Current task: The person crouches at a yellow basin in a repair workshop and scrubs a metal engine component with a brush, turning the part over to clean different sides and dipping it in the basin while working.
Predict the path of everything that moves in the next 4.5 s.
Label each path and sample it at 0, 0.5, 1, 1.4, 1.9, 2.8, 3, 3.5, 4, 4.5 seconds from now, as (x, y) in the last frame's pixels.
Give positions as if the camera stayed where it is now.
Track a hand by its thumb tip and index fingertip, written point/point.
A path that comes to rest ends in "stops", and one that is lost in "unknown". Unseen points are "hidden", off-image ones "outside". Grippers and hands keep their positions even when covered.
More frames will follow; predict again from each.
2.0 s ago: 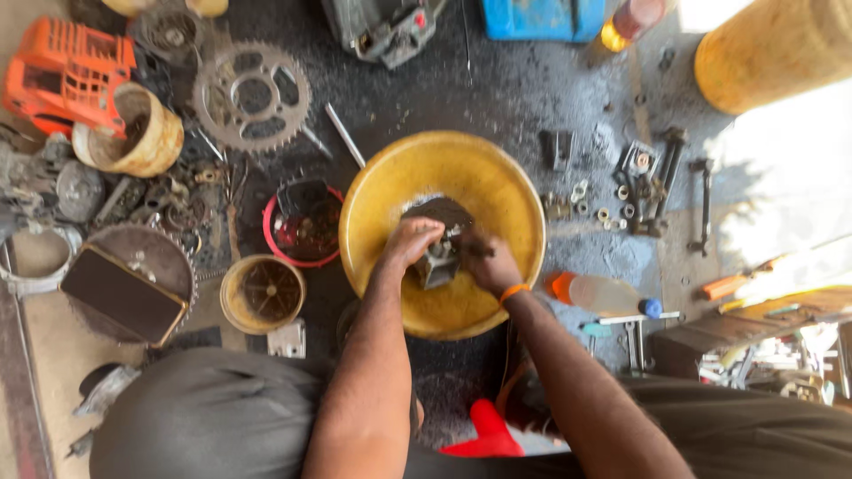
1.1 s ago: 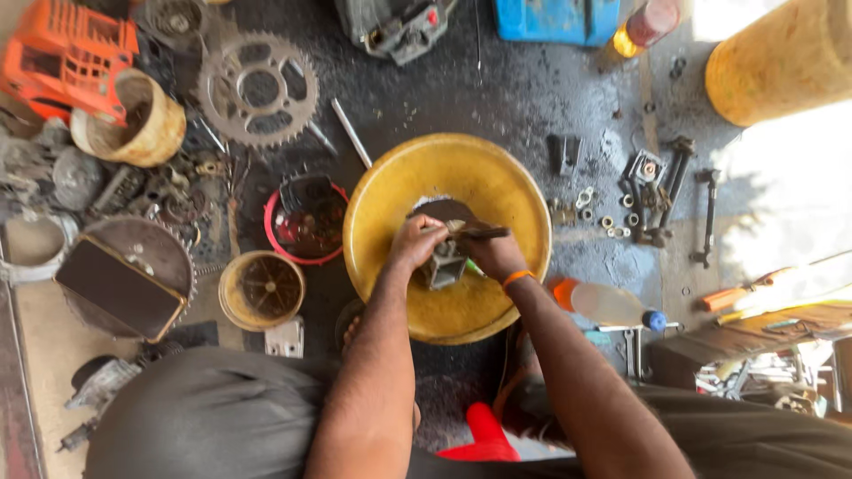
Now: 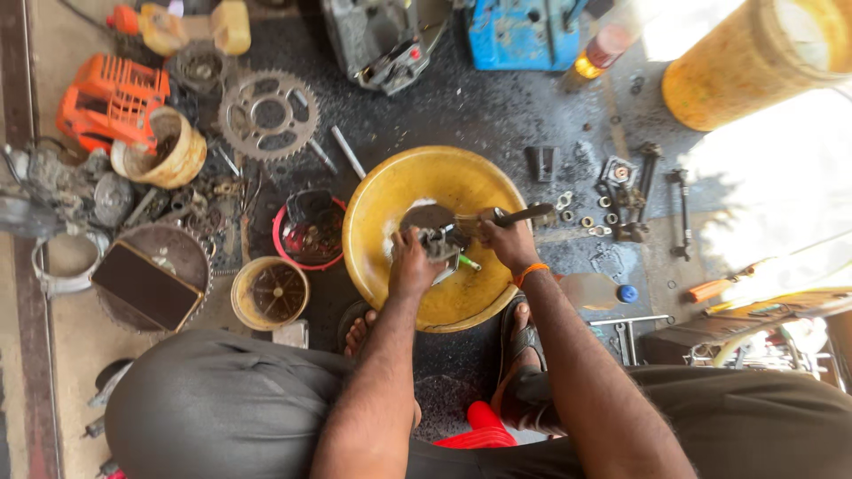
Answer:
grey metal engine component: (443, 246) (444, 245) (451, 257) (454, 251) (461, 249) (460, 246) (463, 250) (447, 235) (405, 220) (416, 218)
black-handled paintbrush: (506, 218) (475, 240) (475, 249) (463, 261) (484, 254) (488, 257) (490, 258) (519, 225) (469, 230) (509, 200)
left hand: (448, 265)/(411, 222) (450, 272)/(420, 230) (460, 284)/(430, 236) (469, 272)/(437, 234) (474, 270)/(441, 223) (471, 271)/(447, 223) (473, 269)/(449, 222) (464, 250)/(425, 211) (370, 215)/(402, 211) (378, 213)/(412, 214)
right hand: (479, 216)/(473, 214) (462, 245)/(455, 241) (465, 254)/(460, 247) (462, 259)/(454, 246) (471, 243)/(467, 236) (478, 247)/(468, 243) (476, 238)/(470, 230) (500, 222)/(502, 214) (465, 227)/(468, 215) (472, 213)/(468, 208)

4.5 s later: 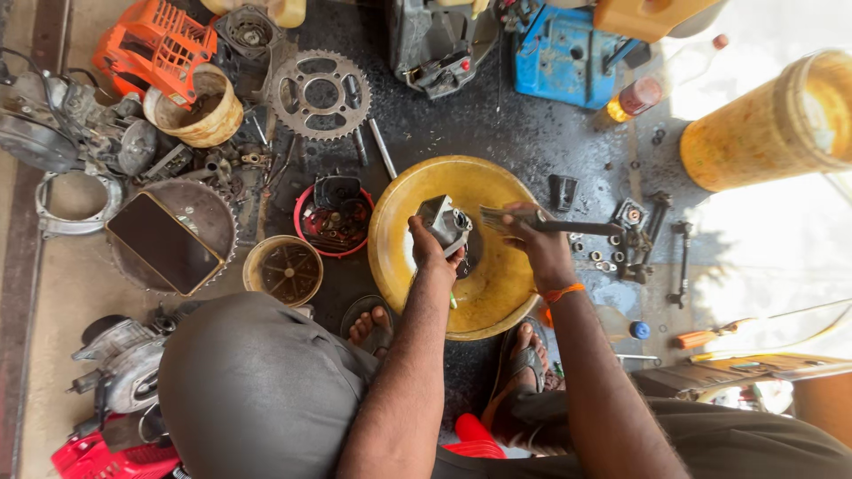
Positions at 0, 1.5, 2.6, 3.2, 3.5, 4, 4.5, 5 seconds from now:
grey metal engine component: (445, 224) (484, 239) (464, 226) (464, 202) (478, 206) (500, 216) (495, 227) (523, 231)
black-handled paintbrush: (546, 224) (499, 248) (532, 225) (493, 256) (576, 232) (541, 264) (528, 279) (598, 276)
left hand: (410, 212)/(440, 219) (443, 224)/(476, 227) (433, 212)/(458, 230) (461, 205)/(433, 192) (482, 216)/(441, 182) (506, 239)/(477, 192) (501, 236)/(468, 198) (512, 209)/(470, 182)
right hand: (508, 229)/(504, 224) (508, 254)/(498, 245) (527, 229)/(519, 224) (473, 258)/(469, 259) (532, 229)/(530, 221) (506, 259)/(502, 241) (504, 280)/(499, 255) (547, 242)/(529, 243)

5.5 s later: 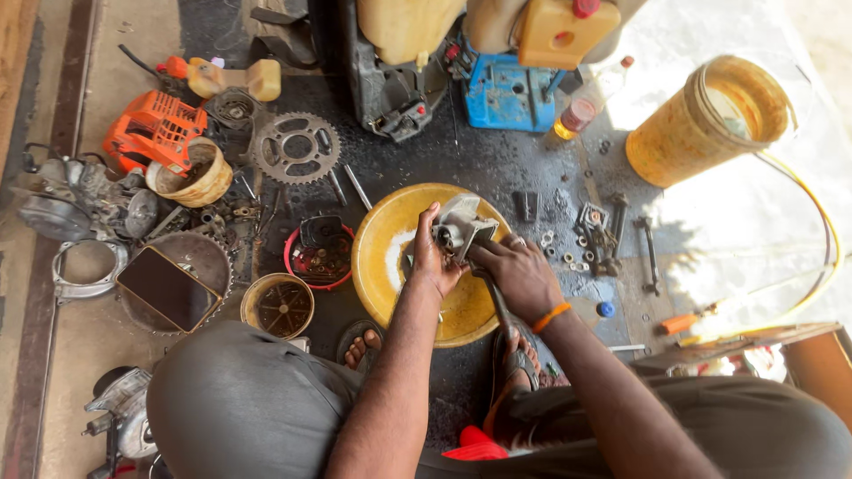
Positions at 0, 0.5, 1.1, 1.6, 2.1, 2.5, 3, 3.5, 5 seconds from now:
grey metal engine component: (462, 230) (458, 234) (462, 233) (464, 236) (484, 231) (491, 220) (476, 221) (473, 225) (431, 213)
black-handled paintbrush: (495, 293) (485, 274) (496, 292) (521, 264) (561, 253) (573, 244) (491, 283) (496, 301) (452, 285)
left hand: (431, 206)/(458, 212) (427, 212)/(453, 217) (436, 206)/(457, 221) (436, 208)/(455, 229) (477, 216)/(467, 242) (458, 223)/(461, 199) (459, 204)/(458, 211) (463, 209)/(458, 217) (405, 205)/(421, 208)
right hand: (477, 267)/(472, 247) (475, 272)/(472, 257) (487, 269)/(474, 244) (470, 261)/(469, 258) (503, 232)/(504, 243) (526, 214)/(517, 227) (487, 256)/(479, 238) (495, 263)/(482, 243) (439, 289)/(441, 286)

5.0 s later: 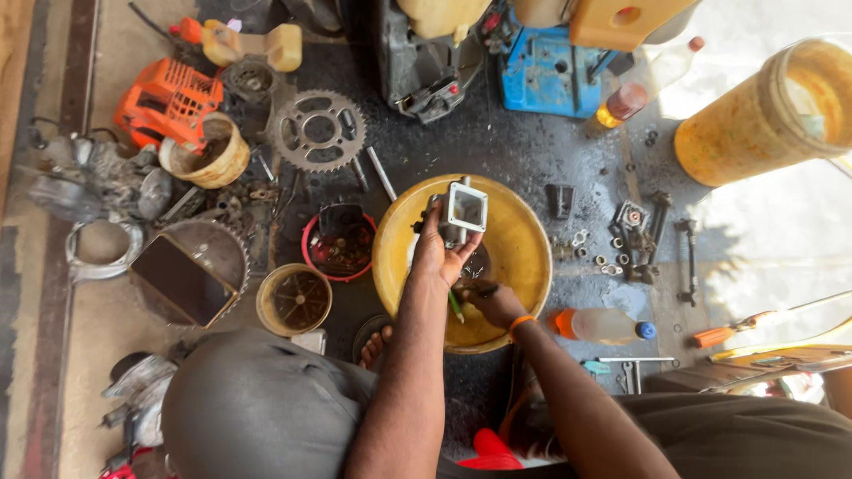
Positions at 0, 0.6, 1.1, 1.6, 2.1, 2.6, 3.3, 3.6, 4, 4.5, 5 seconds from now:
grey metal engine component: (461, 213) (461, 223) (462, 226) (463, 225) (471, 236) (464, 239) (472, 247) (470, 248) (476, 246) (485, 246) (493, 236)
black-handled paintbrush: (477, 287) (506, 251) (490, 254) (490, 243) (544, 239) (479, 271) (519, 247) (525, 254) (493, 249) (514, 263) (570, 264)
left hand: (433, 204)/(450, 206) (459, 209)/(473, 215) (458, 213)/(475, 216) (464, 212)/(470, 224) (451, 220)/(457, 235) (460, 215)/(455, 226) (449, 225)/(487, 250) (449, 226)/(476, 250) (458, 223)/(476, 250) (463, 217)/(485, 246) (526, 248)/(498, 243)
right hand: (462, 291)/(465, 288) (486, 256)/(488, 241) (484, 256)/(480, 246) (498, 249)/(490, 237) (524, 237)/(528, 224) (479, 278)/(475, 270) (496, 252)/(489, 237) (496, 254)/(490, 236) (502, 246)/(493, 240) (511, 261)/(504, 251) (539, 245)/(518, 240)

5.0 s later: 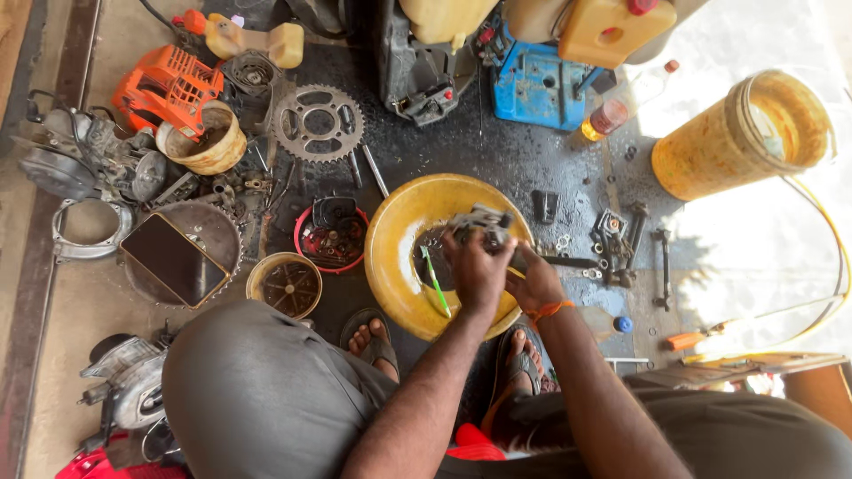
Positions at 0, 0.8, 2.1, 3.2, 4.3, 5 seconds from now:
grey metal engine component: (482, 230) (505, 248) (472, 238) (458, 234) (466, 234) (527, 217)
black-handled paintbrush: (552, 261) (554, 249) (495, 244) (543, 232) (553, 231) (592, 234)
left hand: (513, 242)/(487, 238) (492, 222)/(493, 229) (446, 213)/(460, 223) (434, 212)/(478, 218) (437, 212)/(488, 222) (502, 200)/(493, 214)
right hand: (524, 242)/(504, 238) (523, 229)/(502, 228) (485, 255)/(479, 243) (514, 235)/(511, 221) (515, 227)/(513, 214) (565, 223)/(552, 222)

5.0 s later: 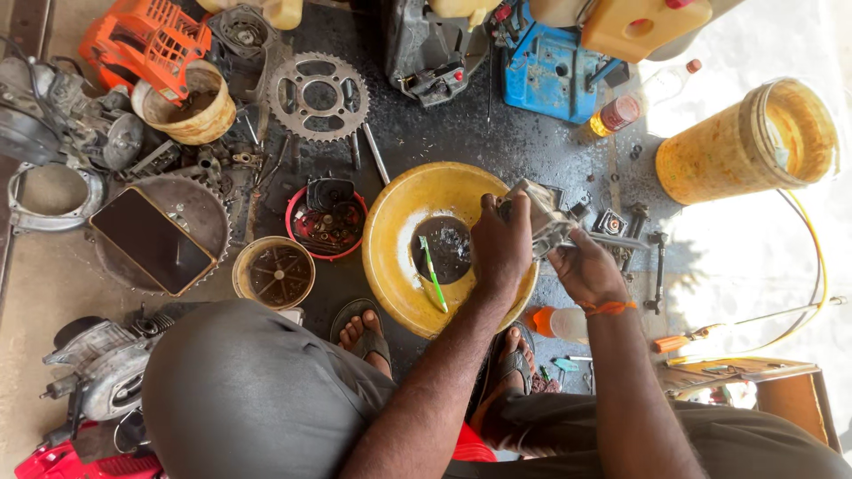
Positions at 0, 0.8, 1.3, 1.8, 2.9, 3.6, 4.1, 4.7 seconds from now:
grey metal engine component: (538, 217) (488, 203) (471, 202) (461, 203) (483, 219) (499, 215) (503, 218) (463, 208)
black-handled paintbrush: (602, 239) (554, 254) (468, 278) (554, 237) (562, 245) (566, 247) (572, 253) (522, 259)
left hand: (517, 200)/(503, 212) (461, 187)/(463, 193) (442, 189)/(451, 193) (461, 197)/(457, 205) (486, 221)/(485, 227) (505, 224)/(499, 227) (509, 227)/(505, 230) (449, 213)/(455, 215)
right hand: (574, 225)/(560, 223) (539, 243)/(530, 247) (458, 277)/(459, 274) (525, 228)/(522, 213) (528, 230)/(516, 229) (535, 234)/(530, 226) (546, 238)/(532, 234) (508, 249)/(504, 242)

